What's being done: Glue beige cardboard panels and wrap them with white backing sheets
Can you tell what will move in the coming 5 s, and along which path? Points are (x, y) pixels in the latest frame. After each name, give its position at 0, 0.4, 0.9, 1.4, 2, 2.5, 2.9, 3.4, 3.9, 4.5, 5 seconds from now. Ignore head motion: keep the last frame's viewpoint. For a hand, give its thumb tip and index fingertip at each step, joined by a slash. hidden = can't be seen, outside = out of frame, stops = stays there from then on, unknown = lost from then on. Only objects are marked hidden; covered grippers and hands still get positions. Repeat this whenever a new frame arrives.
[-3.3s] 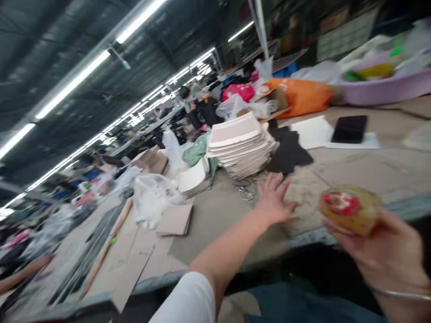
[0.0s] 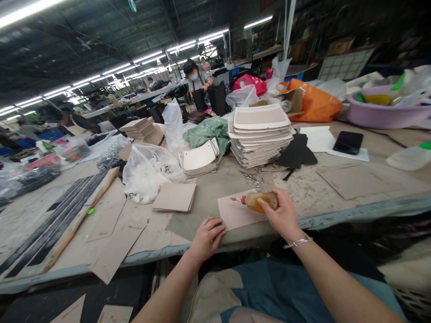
amber glue bottle with red nozzle: (260, 201) (241, 203) (264, 199) (279, 197) (264, 198) (253, 209) (253, 208) (252, 203) (254, 206) (292, 194) (291, 192)
right hand: (262, 200)/(267, 194) (242, 202)/(246, 197) (264, 198)/(269, 193) (279, 195)/(286, 190) (264, 193)/(271, 189) (253, 205)/(257, 198) (253, 203)/(257, 196) (253, 198)/(258, 192) (253, 200)/(256, 194) (295, 190)/(301, 185) (293, 189)/(298, 184)

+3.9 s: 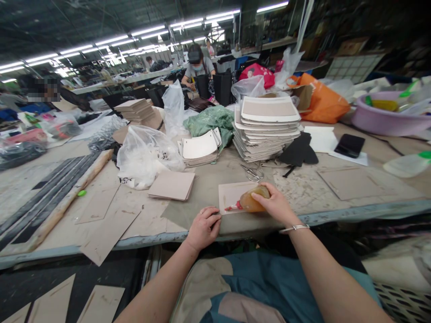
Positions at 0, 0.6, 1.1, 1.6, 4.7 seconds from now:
amber glue bottle with red nozzle: (254, 199) (292, 191) (292, 188) (293, 190) hidden
beige cardboard panel: (239, 197) (243, 196) (244, 197) (244, 197) outside
right hand: (253, 193)/(257, 187) (296, 186)/(302, 182) stops

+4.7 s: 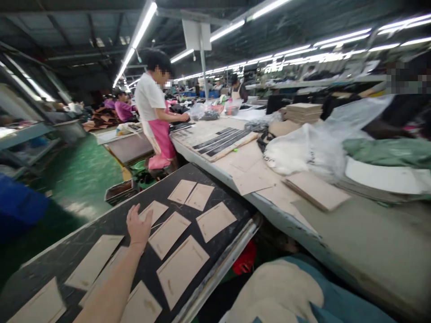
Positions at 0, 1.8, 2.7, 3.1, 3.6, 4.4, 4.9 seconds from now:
beige cardboard panel: hidden (399, 235) (394, 275) (409, 284) (417, 257) (408, 265) (412, 267)
left hand: (148, 213)/(138, 208) (382, 253)/(395, 220) (387, 253)/(378, 243) (405, 281)/outside (422, 233)/(401, 227) (368, 263)/(370, 253) (373, 268)/(373, 257)

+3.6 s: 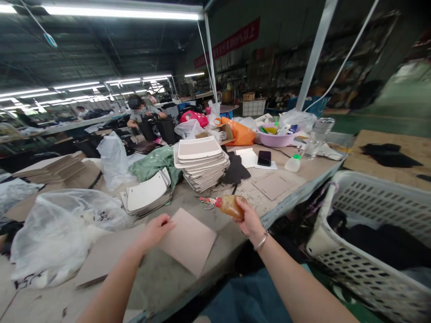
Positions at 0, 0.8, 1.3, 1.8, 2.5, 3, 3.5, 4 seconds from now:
amber glue bottle with red nozzle: (231, 207) (200, 236) (190, 242) (208, 232) (210, 232) (193, 240) (190, 242) (210, 239)
beige cardboard panel: (188, 240) (190, 250) stops
left hand: (177, 224)/(171, 229) (179, 285)/(178, 269) (181, 289)/(179, 272) (181, 288)/(179, 273) (178, 289)/(179, 280) (178, 289)/(179, 282) (177, 289)/(180, 283) (177, 290)/(179, 287)
right hand: (236, 199)/(236, 199) (200, 233)/(204, 223) (190, 242)/(193, 235) (208, 232)/(210, 225) (211, 231)/(213, 224) (195, 239)/(198, 231) (192, 240)/(196, 231) (209, 235)/(213, 225)

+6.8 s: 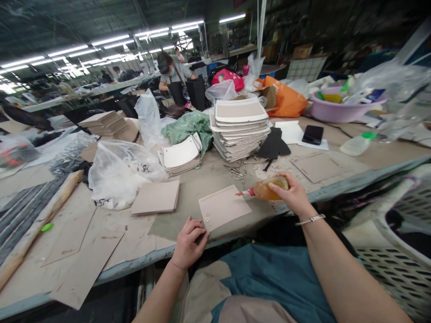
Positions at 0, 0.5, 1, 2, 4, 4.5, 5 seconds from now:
amber glue bottle with red nozzle: (270, 188) (279, 196) (267, 187) (282, 183) hidden hidden (266, 185)
beige cardboard panel: (224, 207) (228, 205) (231, 206) (241, 204) (270, 186) stops
beige cardboard panel: hidden hidden hidden hidden (163, 196) (161, 197) (151, 195)
left hand: (206, 235)/(207, 233) (207, 234)/(207, 233) (206, 233)/(207, 233) (220, 227)/(218, 191) (156, 217)/(158, 183) (152, 218)/(161, 185) (151, 214)/(149, 184)
right hand: (270, 185)/(274, 178) (278, 192)/(280, 184) (267, 185)/(269, 177) (285, 179)/(285, 173) unknown

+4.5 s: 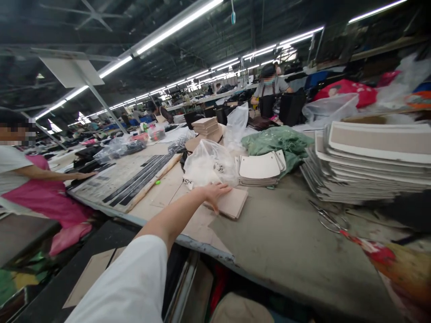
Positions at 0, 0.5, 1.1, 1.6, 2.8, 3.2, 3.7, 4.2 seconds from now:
amber glue bottle with red nozzle: hidden (410, 275) (416, 277) outside (333, 265) (305, 256) (311, 255) (361, 263)
beige cardboard panel: (229, 199) (223, 195) (249, 223) (260, 253) (297, 264) (290, 250) (291, 251) (298, 252)
left hand: (218, 214)/(232, 189) (218, 210)/(224, 184) (249, 248)/(245, 202) (260, 234)/(251, 232) (270, 280)/(272, 262) (279, 282)/(279, 269) (275, 276)/(279, 270) (273, 275)/(277, 267)

